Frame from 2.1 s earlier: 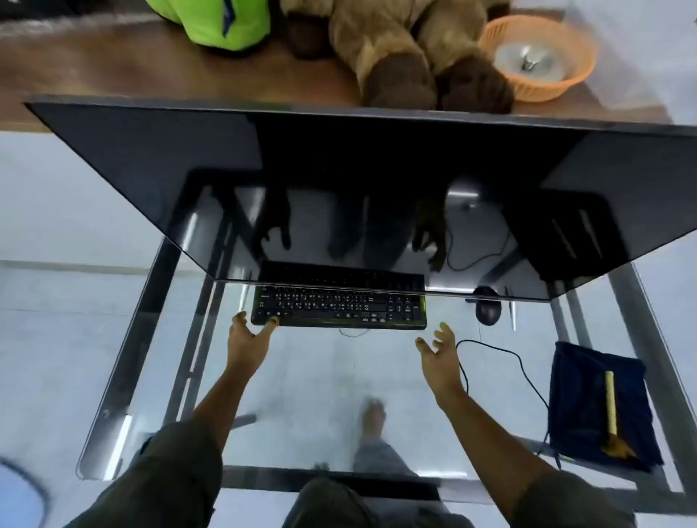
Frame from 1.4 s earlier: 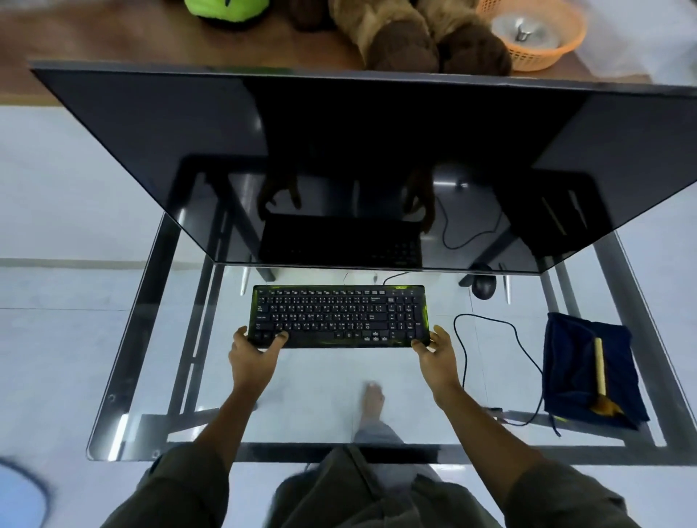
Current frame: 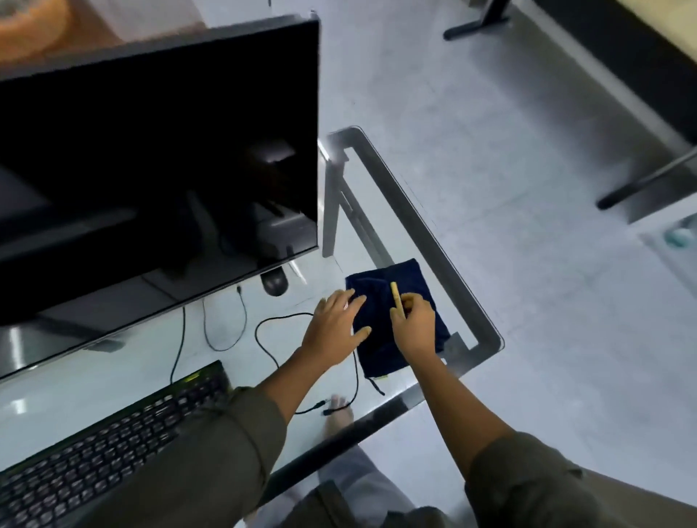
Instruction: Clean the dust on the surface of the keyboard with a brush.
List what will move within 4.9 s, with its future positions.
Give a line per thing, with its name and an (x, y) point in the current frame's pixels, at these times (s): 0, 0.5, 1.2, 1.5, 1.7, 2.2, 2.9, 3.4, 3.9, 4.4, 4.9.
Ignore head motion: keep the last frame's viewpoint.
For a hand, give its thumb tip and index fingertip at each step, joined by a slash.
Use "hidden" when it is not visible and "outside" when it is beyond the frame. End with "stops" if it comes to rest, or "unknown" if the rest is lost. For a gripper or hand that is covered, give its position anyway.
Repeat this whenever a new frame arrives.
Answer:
small wooden-handled brush: (401, 312) (398, 328) (58, 450) outside outside outside outside outside outside outside outside
left hand: (368, 328)/(360, 296) (373, 354)/(363, 319) (40, 473)/(18, 439) outside outside outside stops
right hand: (393, 310)/(400, 303) (394, 332)/(396, 331) (100, 437)/(92, 439) outside outside outside outside outside outside outside outside

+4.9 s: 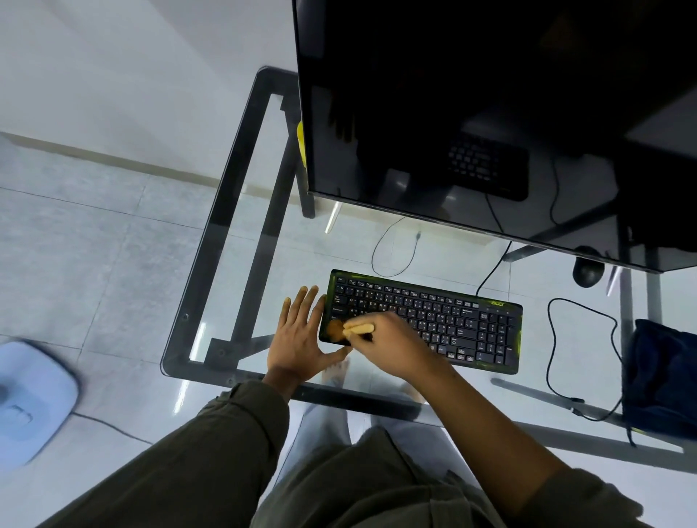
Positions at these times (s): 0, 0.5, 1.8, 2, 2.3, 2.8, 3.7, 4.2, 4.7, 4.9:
small wooden-handled brush: (350, 330) (377, 321) (363, 298) (384, 294) (379, 307) (379, 310) (386, 314) (367, 312) (352, 321) (349, 324)
right hand: (350, 331)/(347, 326) (367, 327)/(365, 330) (362, 297)/(360, 290) (378, 298)/(377, 290) (377, 307)/(375, 300) (376, 317)/(371, 306) (381, 320)/(383, 324) (364, 319)/(358, 318) (349, 321)/(345, 322) (344, 322)/(340, 319)

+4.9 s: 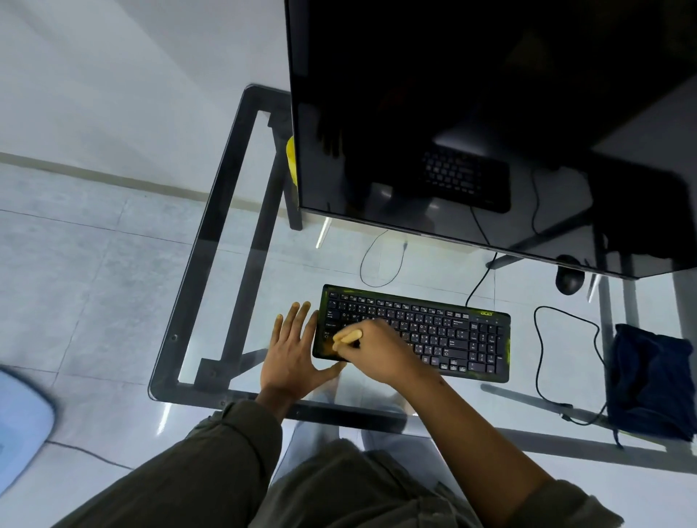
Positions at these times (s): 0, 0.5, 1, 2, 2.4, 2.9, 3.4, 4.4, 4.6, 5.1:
small wooden-handled brush: (343, 341) (344, 317) (338, 312) (398, 313) (384, 331) (378, 323) (347, 337) (411, 346) (377, 353) (415, 309)
right hand: (338, 339)/(333, 336) (341, 322)/(336, 316) (338, 305)/(336, 299) (385, 321)/(382, 315) (387, 328)/(383, 319) (374, 329)/(370, 317) (348, 334)/(345, 326) (405, 350)/(396, 341) (380, 355)/(370, 348) (409, 314)/(402, 309)

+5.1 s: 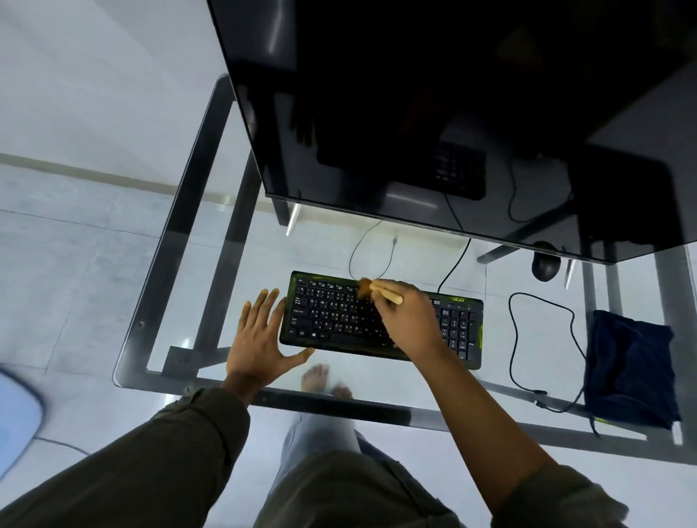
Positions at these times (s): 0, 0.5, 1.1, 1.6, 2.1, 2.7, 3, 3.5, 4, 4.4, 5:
small wooden-handled brush: (379, 292) (349, 311) (354, 329) (348, 320) (361, 306) (378, 311) (397, 311) (381, 347) (399, 344) (403, 325) (416, 306)
right hand: (373, 297)/(367, 292) (357, 307)/(352, 296) (362, 322)/(354, 315) (349, 320)/(344, 310) (357, 311)/(354, 299) (383, 313)/(382, 300) (387, 316)/(386, 304) (390, 349)/(383, 339) (393, 351)/(388, 345) (403, 329)/(395, 323) (407, 309)/(404, 302)

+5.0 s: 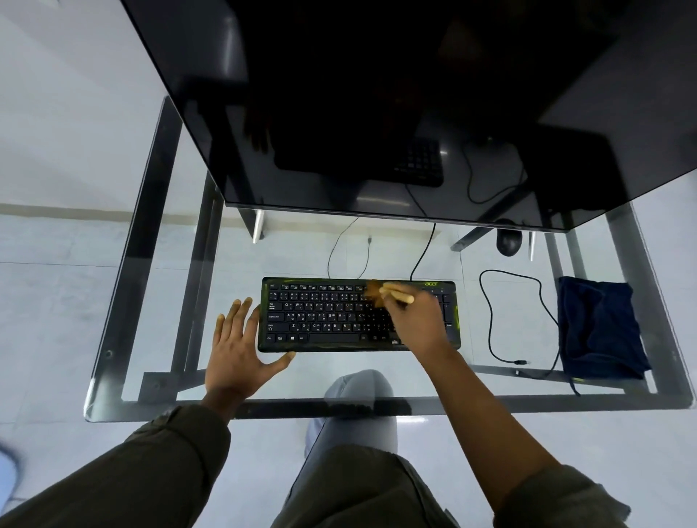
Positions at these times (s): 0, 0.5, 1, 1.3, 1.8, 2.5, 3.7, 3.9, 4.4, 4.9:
small wooden-handled brush: (389, 293) (348, 314) (332, 316) (328, 311) (390, 297) (389, 307) (392, 322) (402, 320) (421, 322) (398, 312)
right hand: (380, 298)/(376, 291) (352, 307)/(347, 300) (330, 317)/(327, 308) (331, 309)/(326, 302) (383, 299)/(381, 293) (397, 305)/(393, 300) (400, 321)/(393, 314) (401, 327)/(394, 324) (422, 317)/(416, 334) (396, 310)/(389, 310)

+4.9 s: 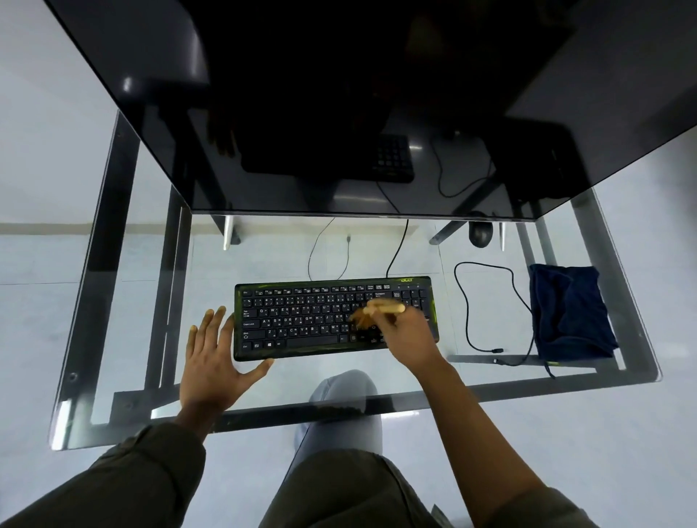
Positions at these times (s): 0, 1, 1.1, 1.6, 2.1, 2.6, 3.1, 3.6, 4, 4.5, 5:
small wooden-handled brush: (376, 311) (330, 302) (320, 312) (335, 307) (384, 310) (433, 310) (442, 306) (440, 299) (426, 309) (445, 320) (447, 315)
left hand: (271, 361)/(236, 318) (271, 360)/(237, 317) (270, 361)/(237, 316) (269, 361)/(236, 318) (272, 363)/(227, 316) (349, 346)/(339, 274) (354, 356)/(344, 278) stops
right hand: (374, 309)/(366, 309) (322, 312)/(317, 309) (318, 313)/(314, 309) (343, 299)/(339, 299) (384, 311)/(380, 307) (421, 318)/(416, 312) (435, 307)/(429, 306) (423, 301)/(418, 302) (434, 312)/(428, 312) (445, 319)/(442, 339) (442, 313)/(434, 327)

